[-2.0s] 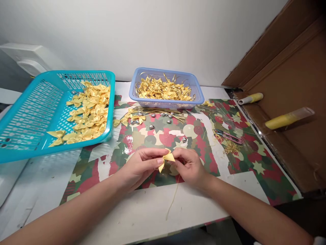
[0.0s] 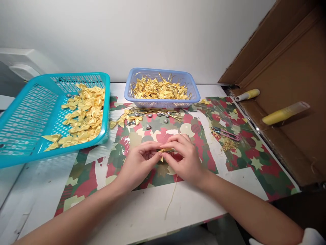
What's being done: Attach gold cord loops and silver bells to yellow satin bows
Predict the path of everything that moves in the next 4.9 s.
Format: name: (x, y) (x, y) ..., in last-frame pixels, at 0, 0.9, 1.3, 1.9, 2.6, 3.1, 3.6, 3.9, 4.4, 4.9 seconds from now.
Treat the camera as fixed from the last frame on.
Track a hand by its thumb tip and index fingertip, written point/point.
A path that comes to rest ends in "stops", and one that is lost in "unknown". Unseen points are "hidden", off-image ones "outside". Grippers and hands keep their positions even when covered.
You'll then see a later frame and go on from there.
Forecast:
yellow satin bow: (164, 152) (166, 157) (162, 155) (161, 152) (161, 152) (161, 152) (161, 152) (161, 152) (160, 152) (143, 141)
thin gold cord: (173, 195) (209, 137) (201, 141) (182, 152) (169, 157) hidden hidden hidden (172, 156) (177, 148)
small silver bell: (149, 127) (149, 127) (149, 127) (150, 131) (152, 137) (161, 146) (163, 151) (167, 154) (178, 163) (195, 152)
sewing needle: hidden (291, 107) (262, 113) hidden hidden (165, 151) hidden hidden hidden hidden
left hand: (165, 153)/(168, 149) (163, 156)/(171, 153) (159, 156)/(169, 153) (146, 134)/(152, 128) (152, 138)/(154, 137) (163, 148)/(162, 147) (163, 153)/(163, 158) (158, 151)/(162, 149) (158, 153)/(154, 156) (146, 137)/(145, 138)
right hand: (164, 152)/(161, 151) (286, 102)/(280, 115) (263, 111)/(255, 115) (202, 132)/(201, 133) (168, 149)/(167, 150) (167, 152)/(167, 157) (164, 155)/(162, 153) (165, 156)/(165, 161) (194, 153)/(192, 157) (266, 156)/(261, 166)

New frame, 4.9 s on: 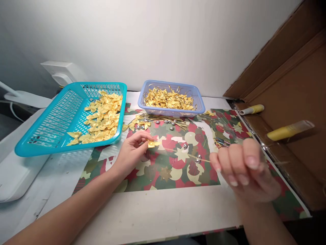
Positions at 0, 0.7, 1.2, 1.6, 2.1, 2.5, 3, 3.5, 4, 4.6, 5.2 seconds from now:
yellow satin bow: (151, 144) (156, 146) (155, 152) (154, 145) (153, 155) (156, 146) (153, 145) (149, 138) (160, 147) (166, 151) (165, 151)
thin gold cord: (182, 152) (179, 165) (179, 164) (190, 146) (193, 148) (189, 149) (188, 144) (184, 142) (171, 154) (169, 159) hidden
small silver bell: (198, 159) (165, 165) (168, 161) (177, 146) (179, 151) (163, 148) (158, 143) (152, 139) (162, 150) hidden hidden
sewing needle: hidden hidden hidden hidden hidden hidden (261, 127) (251, 141) (202, 151) (169, 157) (169, 157)
left hand: (154, 141)/(152, 142) (161, 151)/(157, 145) (162, 156)/(157, 157) (160, 149)/(158, 150) (158, 155)/(159, 161) (159, 147)/(156, 150) (160, 147)/(159, 141) (152, 139)/(152, 132) (163, 151)/(163, 139) (167, 155)/(161, 152) (166, 155)/(163, 154)
right hand: (257, 163)/(255, 173) (210, 168)/(207, 168) (197, 152)/(194, 155) (231, 127)/(229, 132) (235, 126)/(235, 131) (237, 137)/(237, 143) (248, 132)/(247, 136) (242, 140)/(241, 145) (181, 159)/(182, 167) (174, 160)/(174, 166) (176, 160)/(175, 165)

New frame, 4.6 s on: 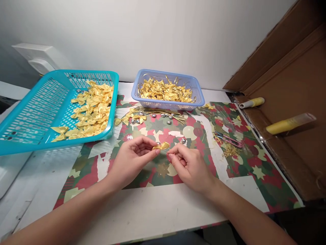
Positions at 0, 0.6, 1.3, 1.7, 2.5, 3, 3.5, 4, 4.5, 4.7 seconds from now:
left hand: (164, 150)/(157, 147) (162, 151)/(159, 150) (161, 151)/(159, 151) (160, 152)/(157, 151) (154, 154)/(158, 156) (155, 154)/(159, 159) (159, 163)/(167, 165) (158, 158)/(165, 163) (158, 148)/(154, 147) (161, 150)/(157, 150)
right hand: (171, 156)/(171, 162) (173, 156)/(172, 161) (172, 156)/(171, 162) (172, 156)/(172, 162) (169, 157)/(168, 160) (169, 155)/(166, 159) (168, 153)/(166, 163) (167, 154)/(165, 162) (173, 151)/(172, 159) (177, 147)/(180, 159)

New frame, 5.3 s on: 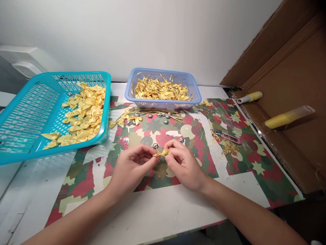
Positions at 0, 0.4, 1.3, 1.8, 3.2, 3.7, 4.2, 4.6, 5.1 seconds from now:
yellow satin bow: (162, 153) (163, 154) (162, 155) (159, 155) (153, 161) (156, 164) (162, 167) (169, 175) (169, 181)
thin gold cord: hidden hidden (167, 166) (163, 165) (177, 134) (173, 141) (180, 140) (176, 141) (168, 144)
sewing needle: hidden hidden (165, 162) hidden (211, 58) hidden hidden hidden hidden
left hand: (159, 157)/(158, 158) (157, 158)/(157, 160) (154, 160)/(153, 163) (151, 159)/(150, 164) (153, 158)/(147, 157) (159, 156)/(158, 153) (163, 173)/(163, 165) (161, 173)/(166, 173) (170, 187)/(166, 184)
right hand: (167, 157)/(177, 168) (166, 158)/(176, 167) (160, 165)/(167, 170) (154, 179)/(163, 157) (201, 53)/(202, 67) unknown

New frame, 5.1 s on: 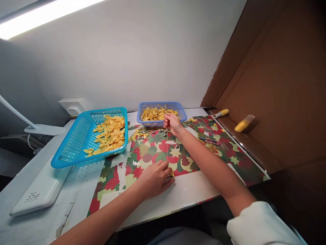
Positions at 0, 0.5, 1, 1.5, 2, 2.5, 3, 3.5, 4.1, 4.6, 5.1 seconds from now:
yellow satin bow: (171, 174) (170, 173) (163, 170) stops
thin gold cord: (168, 146) (165, 142) (162, 148) (158, 141) stops
left hand: (172, 178)/(169, 177) (170, 175)/(169, 178) (161, 159)/(159, 162) (159, 169)/(169, 166) (163, 166)/(163, 169) (158, 168)/(166, 168) (166, 175)/(169, 172) (157, 155)/(159, 154) (153, 148)/(149, 150) (151, 148)/(147, 149) (155, 148)/(152, 155)

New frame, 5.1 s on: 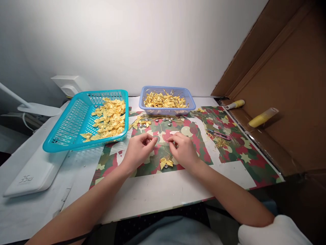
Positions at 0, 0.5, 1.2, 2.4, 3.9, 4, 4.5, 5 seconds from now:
thin gold cord: (162, 144) (161, 144) (162, 142) (164, 145) (165, 150) stops
left hand: (157, 138)/(154, 146) (159, 138)/(155, 144) (162, 141)/(164, 142) (160, 144)/(164, 143) (163, 146)/(164, 145) (163, 145)/(164, 145) (164, 146)/(164, 145) (164, 146)/(166, 146)
right hand: (171, 141)/(166, 143) (164, 145)/(166, 146) (164, 145)/(167, 145) (166, 143)/(170, 143) stops

